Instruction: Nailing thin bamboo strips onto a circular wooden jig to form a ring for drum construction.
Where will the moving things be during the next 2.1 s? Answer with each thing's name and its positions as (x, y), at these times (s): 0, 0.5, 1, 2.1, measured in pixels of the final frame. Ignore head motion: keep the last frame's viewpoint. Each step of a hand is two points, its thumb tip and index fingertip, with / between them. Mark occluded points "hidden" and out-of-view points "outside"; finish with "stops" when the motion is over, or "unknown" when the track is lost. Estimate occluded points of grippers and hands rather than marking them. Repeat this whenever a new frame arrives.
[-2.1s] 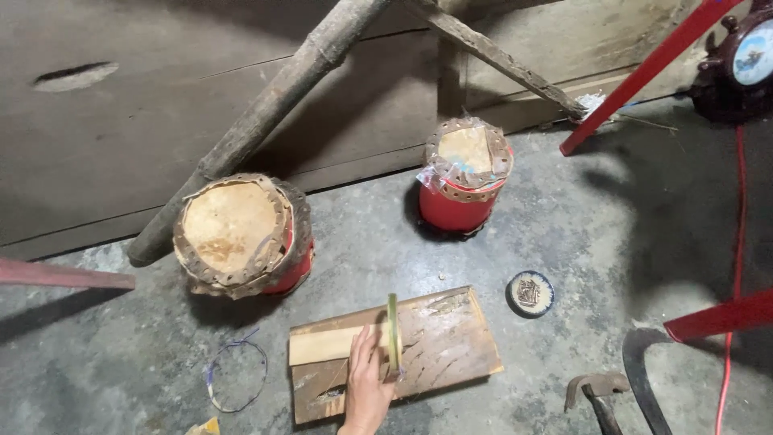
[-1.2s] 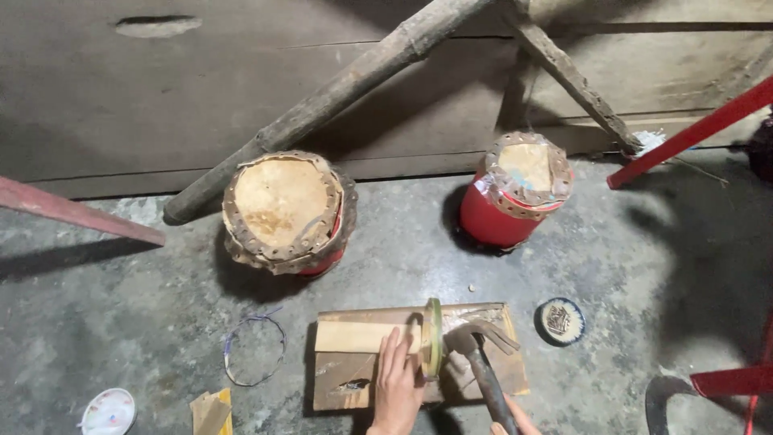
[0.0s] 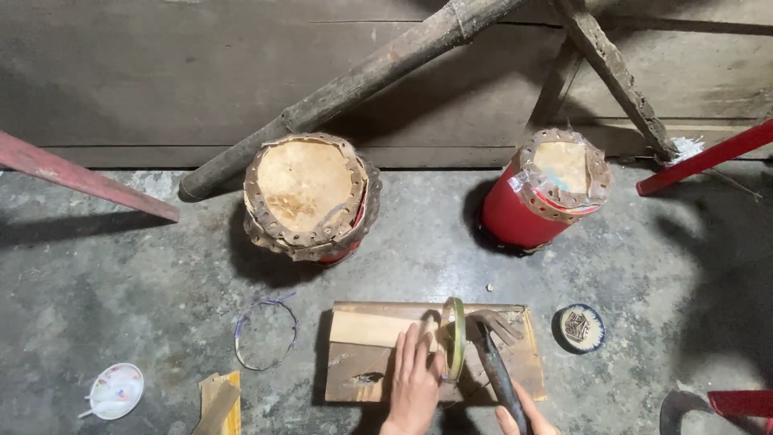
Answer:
left hand: (434, 372)/(439, 361) (438, 368)/(438, 361) (438, 370)/(440, 358) (434, 368)/(435, 341)

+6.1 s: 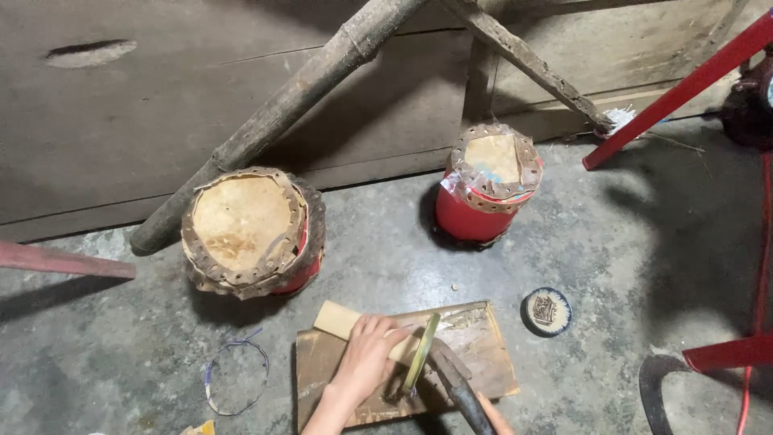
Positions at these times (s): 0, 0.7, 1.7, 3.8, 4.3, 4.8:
claw hammer: (458, 383) (459, 383) (455, 385) hidden (564, 413) (564, 413)
green bamboo ring: (422, 353) (423, 348) (419, 349) (428, 353) (426, 357) (372, 312)
pale bamboo strip: (365, 332) (365, 329) (364, 329) (372, 333) (371, 332) (409, 345)
left hand: (384, 360)/(406, 332) (407, 361)/(406, 384) (416, 352)/(419, 373) (380, 359)/(377, 366) (380, 354)/(399, 323) (393, 395)/(405, 349)

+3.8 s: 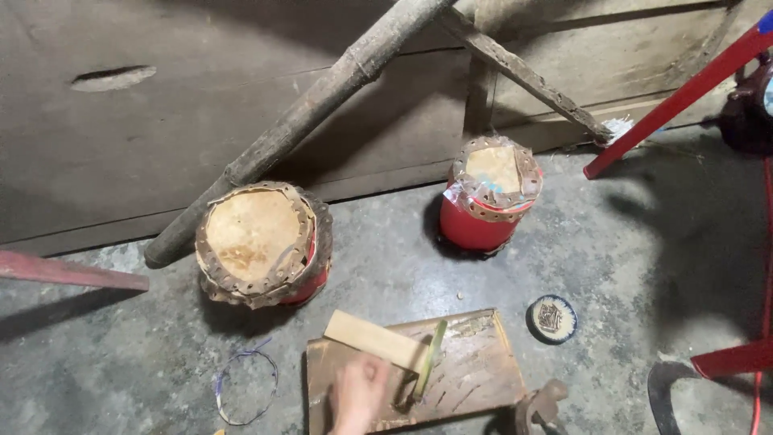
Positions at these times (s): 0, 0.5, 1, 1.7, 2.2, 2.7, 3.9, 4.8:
green bamboo ring: (430, 360) (429, 363) (376, 319) (361, 361) (387, 403) (396, 405) (475, 330) (415, 346)
pale bamboo strip: (376, 341) (374, 339) (411, 351) (407, 371) (420, 397) (422, 401) (441, 377) (370, 369)
left hand: (383, 366)/(380, 373) (383, 361)/(402, 330) (395, 399)/(407, 355) (383, 406)/(390, 339) (394, 388)/(397, 364) (397, 387)/(396, 373) (418, 416)/(404, 365) (344, 405)/(353, 357)

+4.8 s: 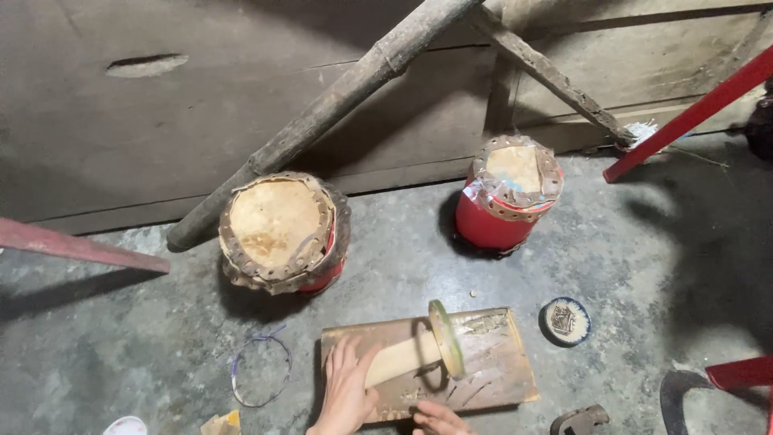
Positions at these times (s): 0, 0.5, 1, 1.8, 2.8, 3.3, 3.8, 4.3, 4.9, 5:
green bamboo ring: (446, 340) (457, 347) (457, 347) (457, 347) (457, 347) (476, 338) (477, 339) (471, 338) (477, 334) (478, 333)
brown bamboo strip: hidden outside outside (258, 409) (399, 339) stops
left hand: (367, 393)/(378, 347) outside outside outside (364, 365)/(367, 338) (367, 365)/(373, 335) (366, 368)/(371, 333) (349, 386)/(351, 365) stops

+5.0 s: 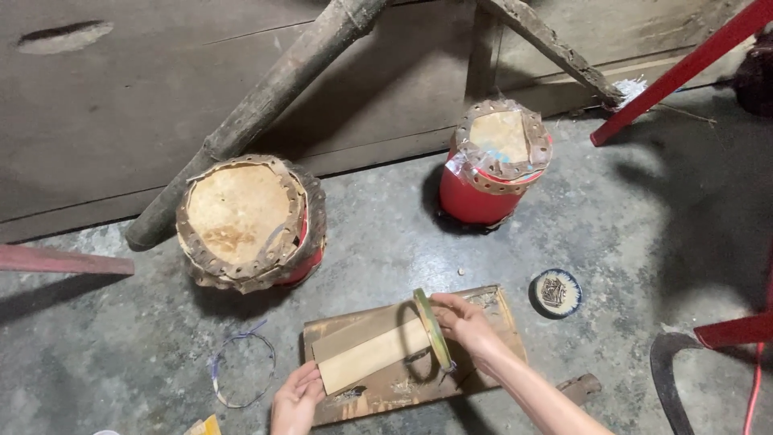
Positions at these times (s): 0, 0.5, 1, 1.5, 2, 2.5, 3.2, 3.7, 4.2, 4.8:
green bamboo ring: (432, 330) (432, 330) (428, 334) (429, 333) (427, 330) (434, 330) (439, 342) stops
left hand: (316, 387)/(313, 368) (317, 388)/(316, 369) (312, 395)/(316, 373) (318, 392)/(321, 373) (371, 379)/(363, 349) (382, 373)/(380, 338) (368, 351)/(359, 318) (364, 342)/(368, 332) (361, 331)/(366, 324) (321, 364)/(319, 340)
right hand: (436, 315)/(429, 298) (438, 315)/(429, 298) (439, 319)/(428, 304) (439, 319)/(429, 306) (457, 341)/(444, 332) (463, 346)/(449, 338) (461, 344)/(448, 337) (461, 345)/(447, 336) (460, 345)/(447, 335) (448, 331)/(441, 315)

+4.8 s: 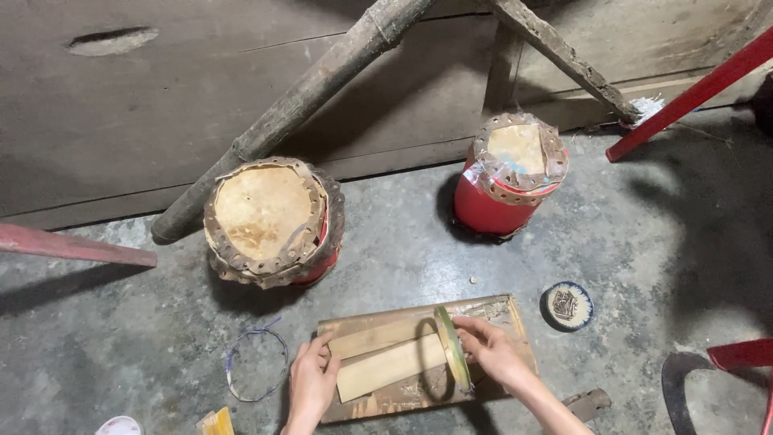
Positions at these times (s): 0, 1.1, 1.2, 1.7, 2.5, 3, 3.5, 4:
green bamboo ring: (453, 350) (452, 352) (453, 351) (453, 351) (444, 333) stops
brown bamboo strip: (380, 337) (382, 337) (383, 337) (385, 338) (362, 336) (388, 377) (407, 376) (393, 373)
left hand: (333, 364)/(331, 339) (358, 358)/(363, 332) (355, 359)/(363, 338) (366, 359)/(367, 335) (338, 377)/(340, 352) (349, 408)/(360, 383) (385, 406)/(390, 371) (352, 402)/(334, 372)
right hand: (460, 337)/(453, 321) (474, 362)/(461, 340) (475, 375)/(459, 344) (449, 395)/(458, 348) (417, 389)/(426, 375) (421, 387)/(427, 368) (477, 384)/(475, 357) (460, 376)/(460, 346)

